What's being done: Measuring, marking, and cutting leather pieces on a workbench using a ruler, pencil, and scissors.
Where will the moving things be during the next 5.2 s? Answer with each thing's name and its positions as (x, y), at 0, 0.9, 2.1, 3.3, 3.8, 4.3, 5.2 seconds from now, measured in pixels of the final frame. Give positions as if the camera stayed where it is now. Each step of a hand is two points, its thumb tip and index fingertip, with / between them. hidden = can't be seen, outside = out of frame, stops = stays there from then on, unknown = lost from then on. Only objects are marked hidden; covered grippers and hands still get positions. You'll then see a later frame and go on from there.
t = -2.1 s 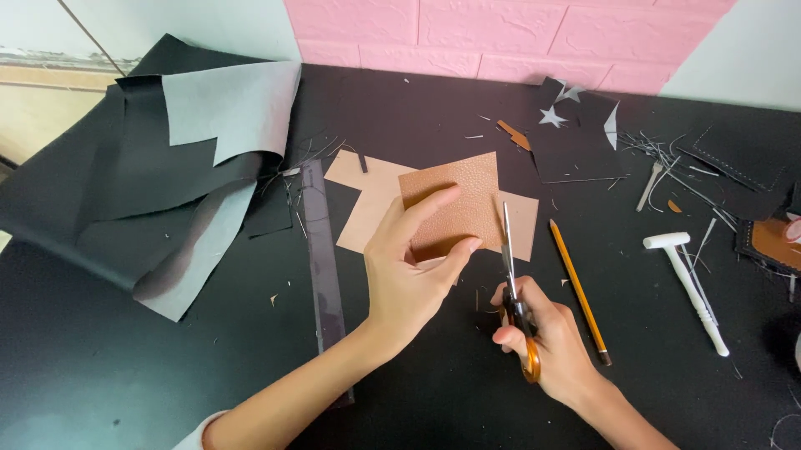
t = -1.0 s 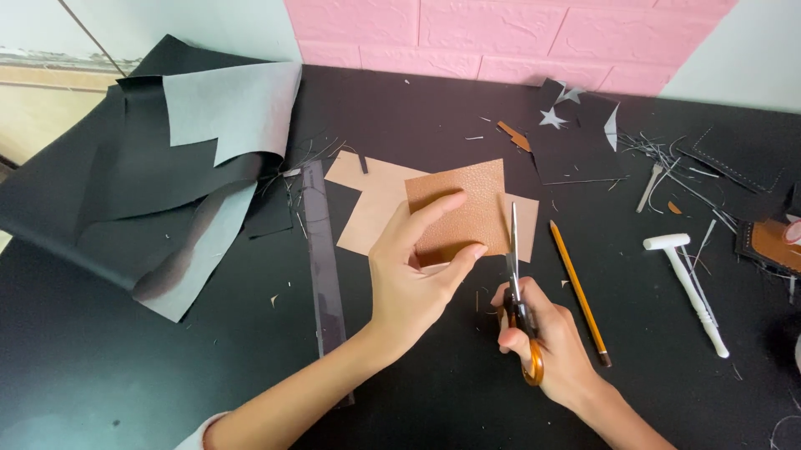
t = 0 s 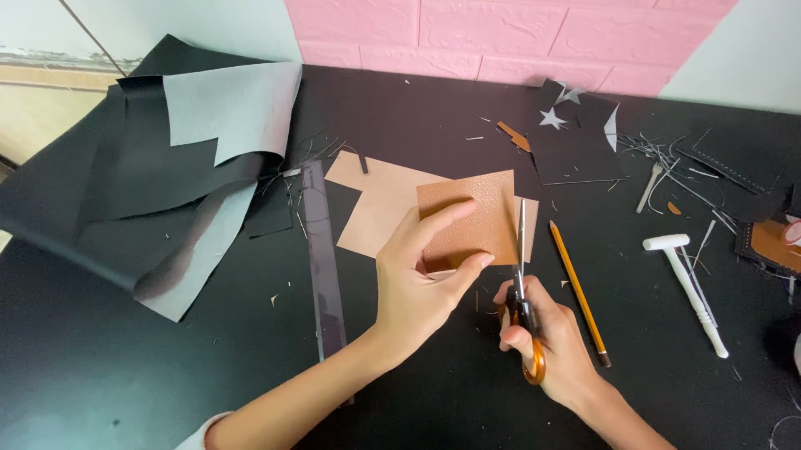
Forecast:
small brown leather square: (468, 221) (500, 258) (485, 270) (465, 237) (466, 241) (465, 242) (456, 232)
orange-handled scissors: (522, 290) (591, 258) (560, 262) (519, 284) (519, 282) (517, 279) (513, 285)
left hand: (487, 254)/(470, 208) (494, 276)/(454, 188) (470, 259)/(485, 264) (473, 240)/(461, 215) (478, 247)/(465, 223) (477, 245)/(464, 219) (470, 236)/(454, 209)
right hand: (507, 336)/(499, 311) (528, 283)/(552, 257) (529, 297)/(514, 295) (515, 329)/(492, 302) (506, 328)/(494, 304) (501, 327)/(498, 306) (500, 336)/(495, 311)

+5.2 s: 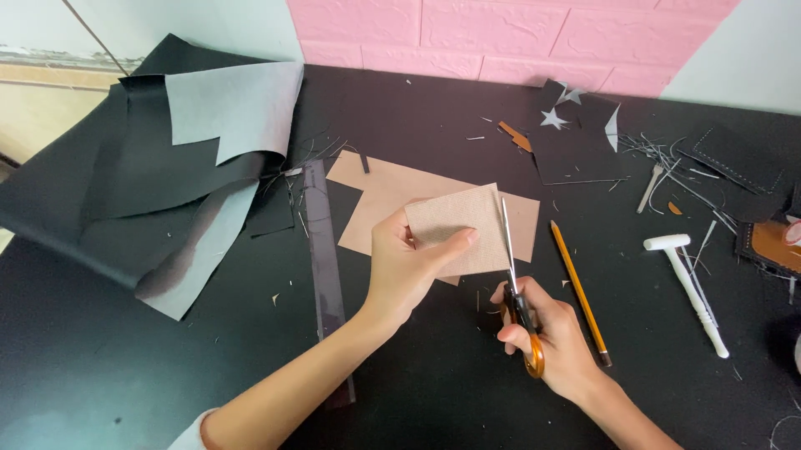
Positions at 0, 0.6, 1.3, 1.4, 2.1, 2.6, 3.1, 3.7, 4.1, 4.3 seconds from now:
small brown leather square: (458, 233) (450, 229) (452, 231) (453, 233) (456, 241) (459, 245) (458, 248) (463, 256) (465, 260) (469, 265)
left hand: (473, 236)/(457, 209) (469, 232)/(445, 199) (470, 233)/(447, 203) (473, 236)/(451, 205) (476, 243)/(465, 230) (478, 239)/(470, 232) (475, 234)/(472, 238) (480, 241)/(471, 249) (484, 244)/(475, 242) (487, 251)/(481, 249)

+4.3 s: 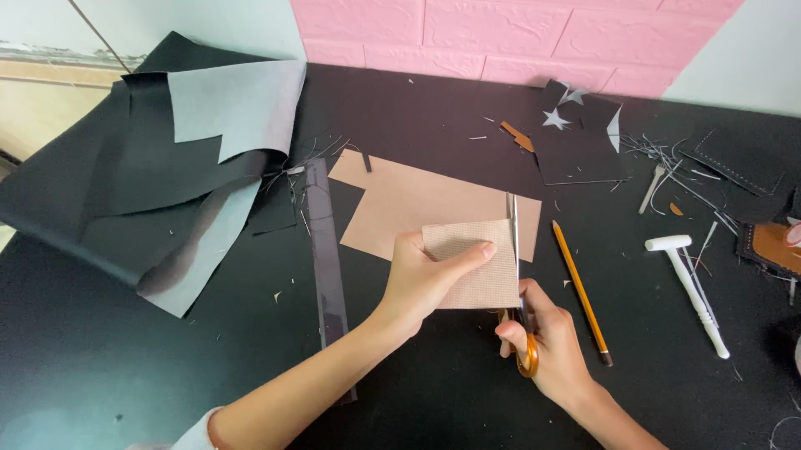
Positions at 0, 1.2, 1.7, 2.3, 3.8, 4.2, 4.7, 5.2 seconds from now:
small brown leather square: (471, 265) (471, 245) (504, 247) (439, 198) (452, 217) stops
orange-handled scissors: (518, 288) (561, 256) (586, 257) (514, 286) (510, 297) stops
left hand: (489, 250)/(483, 248) (493, 260)/(493, 259) (466, 249)/(507, 231) (470, 225)/(458, 177) (490, 253)/(475, 187) (490, 251)/(472, 185) (490, 250)/(471, 183) (493, 256)/(472, 188)
right hand: (499, 331)/(498, 304) (562, 288)/(520, 270) (527, 288)/(547, 257) (512, 325)/(491, 314) (502, 348)/(487, 320) (496, 347)/(490, 320) (489, 344)/(491, 320) (504, 350)/(488, 321)

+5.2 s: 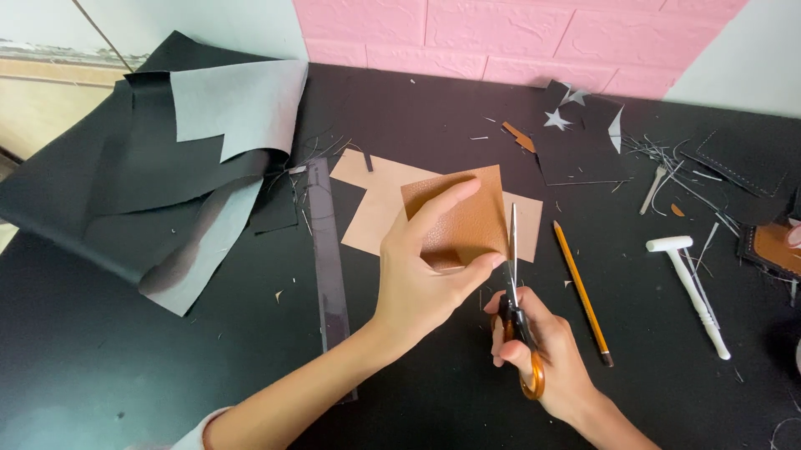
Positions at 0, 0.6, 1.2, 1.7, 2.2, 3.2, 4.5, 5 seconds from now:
small brown leather square: (454, 217) (470, 232) (513, 252) (504, 240) (511, 245) (509, 257) (449, 209) (451, 212)
orange-handled scissors: (513, 295) (527, 286) (602, 262) (595, 256) (600, 249) (607, 252) (546, 265) (521, 264)
left hand: (496, 255)/(476, 187) (506, 265)/(492, 198) (482, 248)/(494, 192) (479, 252)/(469, 231) (472, 243)/(473, 245) (482, 249)/(478, 242) (430, 212)/(421, 205) (436, 216)/(426, 206)
right hand: (507, 349)/(491, 320) (508, 325)/(504, 310) (532, 289)/(561, 260) (540, 268)/(560, 251) (542, 260)/(566, 242) (543, 254)/(571, 245) (505, 286)/(519, 253) (495, 295)/(513, 260)

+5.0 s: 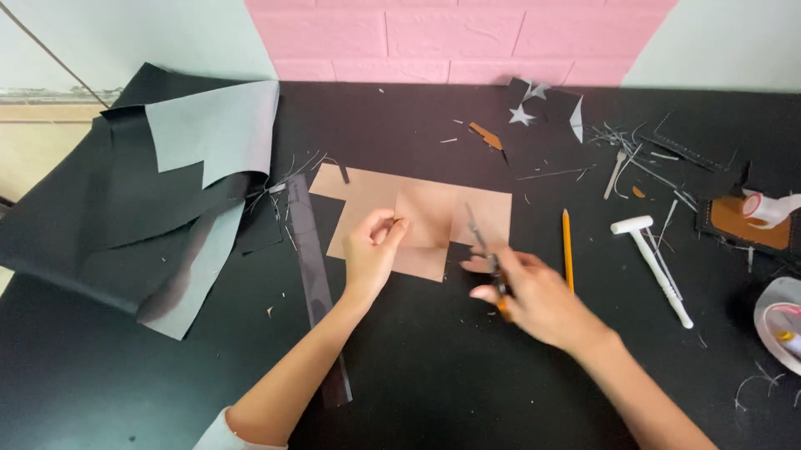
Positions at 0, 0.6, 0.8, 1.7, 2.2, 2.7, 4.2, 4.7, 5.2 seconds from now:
small brown leather square: (424, 216) (424, 218) (430, 216) (431, 205) (474, 220) (486, 221) (345, 178) (366, 217) (416, 242)
orange-handled scissors: (491, 260) (533, 258) (586, 240) (558, 202) (553, 203) (570, 212) stops
large notched beige leather sheet: (411, 219) (411, 219) (411, 219) (411, 219) (411, 219) (419, 221) (430, 235) (438, 238) (443, 240)
orange pencil: (569, 271) (570, 276) (624, 276) hidden hidden hidden (650, 283) stops
left hand: (410, 222)/(401, 213) (407, 223)/(404, 216) (412, 221)/(408, 215) (415, 207)/(408, 199) (478, 243)/(475, 214) (509, 274)/(508, 233) (341, 155)/(357, 165) (354, 180)/(354, 180) (430, 247)/(433, 229)
right hand: (469, 291)/(483, 256) (522, 293)/(529, 253) (564, 272)/(583, 235) (537, 223)/(552, 198) (533, 230)/(557, 204) (566, 238)/(586, 224) (510, 277)/(502, 244) (518, 276)/(510, 252) (498, 295)/(478, 268)

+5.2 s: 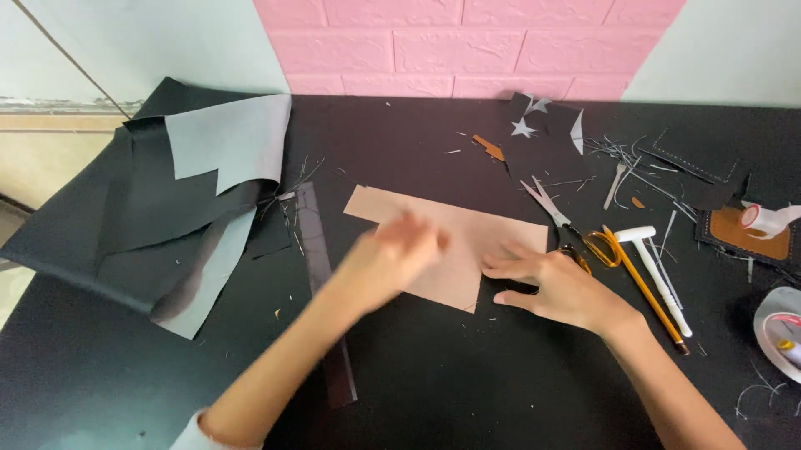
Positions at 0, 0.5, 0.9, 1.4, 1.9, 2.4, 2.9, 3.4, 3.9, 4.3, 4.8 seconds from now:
small brown leather square: (419, 247) (424, 258) (423, 258) (424, 258) (424, 259) (429, 264) (457, 288) (458, 286) (460, 284) (444, 269) (442, 262)
left hand: (432, 252)/(435, 235) (430, 294)/(435, 273) (432, 291)/(436, 271) (432, 291)/(436, 270) (432, 297)/(443, 281) (435, 297)/(440, 296) (471, 320)/(480, 312) (474, 325)/(494, 311) (470, 318)/(473, 297) (452, 300)/(454, 288) (443, 291)/(448, 287)
right hand: (497, 299)/(479, 273) (509, 355)/(498, 337) (510, 340)/(503, 298) (502, 367)/(487, 313) (538, 314)/(535, 280) (509, 304)/(510, 262) (508, 302)/(509, 265) (507, 300)/(509, 265) (508, 301)/(510, 266) (506, 303)/(508, 273) (525, 310)/(508, 284)

